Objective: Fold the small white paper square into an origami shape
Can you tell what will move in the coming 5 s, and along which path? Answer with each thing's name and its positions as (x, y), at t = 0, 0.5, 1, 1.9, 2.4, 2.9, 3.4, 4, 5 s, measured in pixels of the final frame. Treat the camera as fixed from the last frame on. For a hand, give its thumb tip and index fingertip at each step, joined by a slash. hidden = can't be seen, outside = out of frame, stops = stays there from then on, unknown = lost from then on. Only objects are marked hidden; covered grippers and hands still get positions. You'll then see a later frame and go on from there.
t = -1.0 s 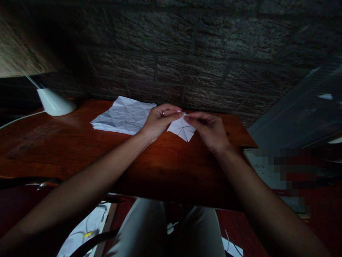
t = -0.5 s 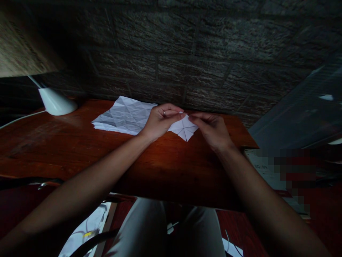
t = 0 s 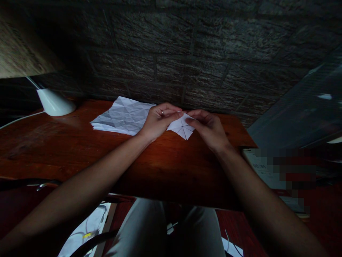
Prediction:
small folded white paper square: (183, 126) (183, 126) (184, 127) (185, 125) (187, 125) (189, 124) (190, 125) (189, 128) (189, 124)
left hand: (187, 115)/(181, 112) (187, 115)/(181, 113) (188, 115)/(182, 114) (185, 113)/(179, 110) (182, 114)/(180, 112) (181, 118)/(177, 116) (185, 124)/(184, 118) (185, 130)/(184, 128) (187, 126)/(182, 127)
right hand: (184, 119)/(185, 116) (182, 123)/(185, 114) (182, 126)/(184, 113) (181, 123)/(186, 112) (184, 125)/(189, 113) (185, 122)/(190, 111) (187, 125)/(190, 112) (186, 128)/(186, 114) (186, 125)/(190, 112)

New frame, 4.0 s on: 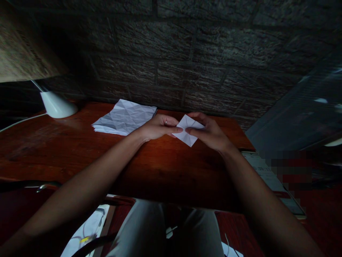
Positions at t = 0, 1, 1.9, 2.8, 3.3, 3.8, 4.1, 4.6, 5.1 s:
small folded white paper square: (188, 130) (189, 127) (190, 124) (194, 121) (194, 122) (193, 123) (193, 123) (190, 124) (185, 117)
left hand: (184, 133)/(183, 131) (186, 129)/(182, 130) (184, 122)/(183, 124) (182, 123)/(185, 122) (182, 124)/(183, 124) (185, 124)/(185, 124) (184, 123)/(185, 123) (182, 120)/(183, 121) (181, 123)/(179, 116)
right hand: (185, 130)/(185, 117) (186, 127)/(189, 115) (187, 125)/(192, 111) (189, 120)/(197, 109) (190, 121)/(197, 110) (189, 123)/(196, 110) (189, 123)/(195, 110) (186, 125)/(191, 112) (195, 110)/(206, 105)

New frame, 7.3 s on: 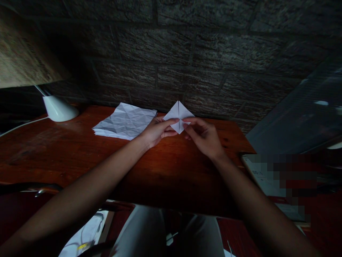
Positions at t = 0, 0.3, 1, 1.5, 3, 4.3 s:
right hand: (182, 126)/(180, 122) (182, 128)/(179, 122) (183, 125)/(180, 122) (184, 122)/(187, 120) (183, 123)/(186, 124) (182, 126)/(184, 125)

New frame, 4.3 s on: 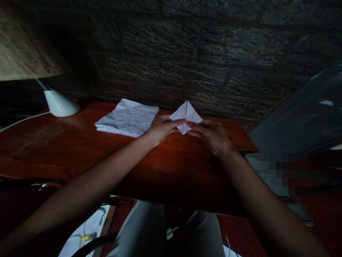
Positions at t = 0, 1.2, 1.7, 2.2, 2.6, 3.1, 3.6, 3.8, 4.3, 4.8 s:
left hand: (188, 120)/(186, 121) (186, 119)/(185, 118) (188, 119)/(185, 119) (186, 120)/(184, 119) (187, 119)/(184, 119) (187, 117)/(185, 118) (186, 117)/(184, 119) (186, 118)/(183, 118) (187, 119)/(185, 117) (185, 116)/(183, 115)

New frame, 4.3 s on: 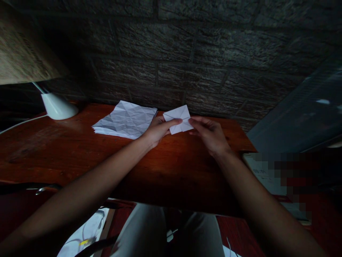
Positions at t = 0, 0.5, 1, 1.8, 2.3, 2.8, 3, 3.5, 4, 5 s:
small folded white paper square: (178, 119) (177, 117) (179, 130) (181, 133) (182, 134) (183, 131) (184, 133) (188, 136) stops
left hand: (184, 120)/(182, 118) (182, 117)/(180, 116) (184, 125)/(182, 113) (185, 125)/(181, 121) (184, 123)/(182, 121) (185, 125)/(183, 122) (185, 127)/(183, 122) (186, 130)/(182, 126) stops

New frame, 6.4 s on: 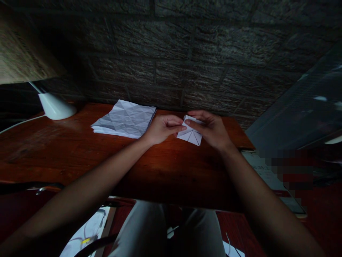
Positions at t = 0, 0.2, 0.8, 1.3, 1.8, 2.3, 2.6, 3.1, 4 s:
small folded white paper square: (191, 130) (191, 129) (192, 131) (193, 132) (189, 131) (185, 129) stops
left hand: (187, 130)/(184, 126) (189, 130)/(183, 127) (188, 131)/(183, 130) (188, 132)/(180, 130) (186, 128)/(182, 122) (183, 122)/(180, 119) (186, 121)/(183, 117) (186, 122)/(184, 116) (182, 120)/(179, 119)
right hand: (184, 121)/(186, 115) (184, 122)/(186, 117) (184, 122)/(187, 118) (183, 123)/(186, 119) (183, 122)/(191, 120) (185, 119)/(187, 115) stops

